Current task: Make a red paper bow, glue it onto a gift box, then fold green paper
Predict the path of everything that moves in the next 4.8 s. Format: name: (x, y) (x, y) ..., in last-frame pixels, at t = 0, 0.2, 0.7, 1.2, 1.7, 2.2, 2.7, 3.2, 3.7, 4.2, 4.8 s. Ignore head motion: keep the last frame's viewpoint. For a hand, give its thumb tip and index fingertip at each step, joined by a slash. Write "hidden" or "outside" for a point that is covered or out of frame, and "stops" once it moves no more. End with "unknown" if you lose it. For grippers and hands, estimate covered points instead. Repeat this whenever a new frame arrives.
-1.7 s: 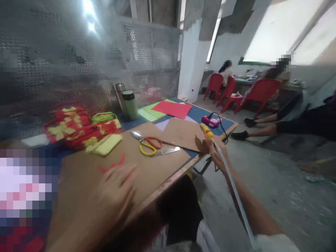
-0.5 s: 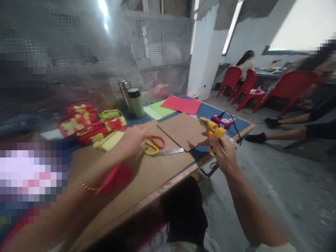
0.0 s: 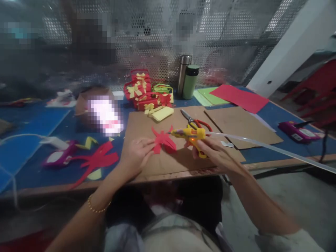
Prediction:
yellow hot glue gun: (192, 134) (185, 134) (181, 135) (179, 136) (179, 136) (178, 138) (178, 138) (177, 137) (178, 137) (178, 136) (179, 135)
red paper bow: (164, 140) (160, 141) (155, 141) (155, 140) (155, 140) (155, 140) (155, 140) (159, 139) stops
left hand: (152, 151)/(157, 147) (157, 147)/(160, 145) (153, 144)/(159, 148) (153, 145)/(158, 149) (153, 145)/(159, 148) (153, 145)/(159, 148) (153, 145)/(159, 147) (149, 133)/(153, 135) (156, 131)/(159, 132) (156, 132)/(155, 137) (157, 134)/(157, 137)
right hand: (195, 140)/(193, 155) (185, 138)/(193, 154) (181, 139)/(191, 152) (180, 138)/(191, 152) (181, 139)/(190, 151) (180, 142)/(189, 150) (180, 143)/(187, 150) (182, 142)/(185, 149) (181, 142)/(183, 148) (181, 140)/(187, 150) (182, 140)/(187, 149)

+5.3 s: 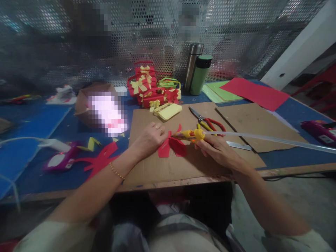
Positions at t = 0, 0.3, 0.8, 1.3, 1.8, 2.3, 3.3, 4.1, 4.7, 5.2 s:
yellow hot glue gun: (192, 134) (190, 136) (189, 137) (188, 138) (189, 138) (189, 138) (188, 137) (189, 138) (192, 139) (186, 141)
left hand: (165, 135)/(163, 138) (165, 134)/(163, 138) (161, 134)/(163, 133) (165, 134)/(167, 132) (164, 132)/(167, 133) (165, 133)/(166, 135) (163, 133)/(169, 132) (159, 138)/(165, 142) (158, 139)/(164, 144) unknown
right hand: (195, 140)/(199, 151) (193, 141)/(198, 151) (193, 143)/(197, 151) (193, 143)/(196, 152) (193, 143)/(197, 153) (193, 142)/(198, 153) (192, 142)/(197, 153) (194, 144)/(195, 150) (195, 145)/(196, 153) (192, 146)/(187, 149)

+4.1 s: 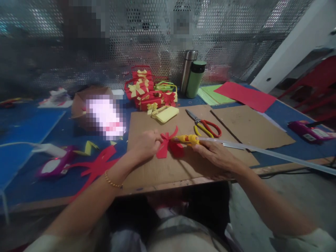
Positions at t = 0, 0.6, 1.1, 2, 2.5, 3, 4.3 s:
right hand: (192, 145)/(193, 151) (193, 146)/(194, 154) (191, 148)/(185, 150) (191, 148)/(186, 151) (191, 148)/(187, 153) (192, 148)/(189, 152) (194, 150)/(196, 159)

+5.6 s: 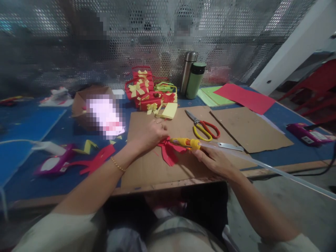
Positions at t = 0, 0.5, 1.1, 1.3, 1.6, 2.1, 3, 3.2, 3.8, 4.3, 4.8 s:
left hand: (168, 135)/(167, 138) (167, 135)/(166, 138) (166, 133)/(170, 135) (164, 135)/(166, 138) (164, 139)/(165, 143) (166, 139)/(166, 142) (161, 140)/(163, 143) stops
right hand: (193, 150)/(191, 156) (190, 151)/(189, 156) (189, 152)/(193, 159) (189, 153)/(192, 159) (189, 153)/(193, 159) (190, 153)/(193, 159) (190, 152)/(195, 159) stops

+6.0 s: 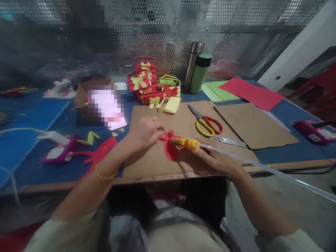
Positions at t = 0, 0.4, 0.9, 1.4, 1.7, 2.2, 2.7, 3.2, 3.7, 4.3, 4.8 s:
yellow hot glue gun: (186, 143) (191, 141) (194, 138) (190, 146) (197, 149) stops
red paper bow: (170, 143) (171, 143) (174, 147) (174, 151) stops
left hand: (162, 135)/(164, 137) (165, 159)/(169, 157) (160, 156)/(164, 157) (159, 154)/(165, 157) (159, 153)/(166, 156) (170, 150)/(173, 149) (166, 151)/(173, 150) (176, 143)/(177, 147) (174, 144)/(174, 147) (171, 144)/(172, 147) (170, 144)/(172, 148)
right hand: (192, 148)/(198, 155) (197, 147)/(199, 154) (201, 145)/(198, 152) (199, 153)/(203, 160) (205, 155)/(210, 162) (204, 155)/(202, 160) (205, 155)/(198, 159) (203, 155)/(200, 159) (204, 155)/(203, 161) (206, 152)/(207, 160) (203, 154)/(204, 160)

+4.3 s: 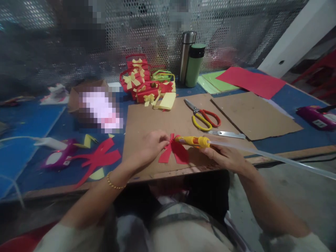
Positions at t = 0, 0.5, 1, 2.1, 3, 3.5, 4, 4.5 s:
yellow hot glue gun: (195, 141) (193, 143) (193, 143) (193, 143) (196, 145) (201, 135) (202, 135) (200, 139)
red paper bow: (173, 147) (173, 147) (172, 147) (172, 148) (173, 148) (176, 147) (172, 140) (173, 140)
left hand: (167, 142)/(169, 145) (166, 142)/(169, 145) (167, 142)/(169, 145) (166, 142)/(169, 145) (166, 139)/(168, 144) (169, 146)/(172, 145) (187, 154)/(186, 156) (181, 154)/(181, 158)
right hand: (201, 148)/(204, 155) (198, 150)/(201, 155) (199, 148)/(200, 156) (199, 148)/(209, 154) (202, 150)/(210, 156) (208, 143)/(208, 151) (209, 141)/(204, 147) (208, 146)/(204, 152)

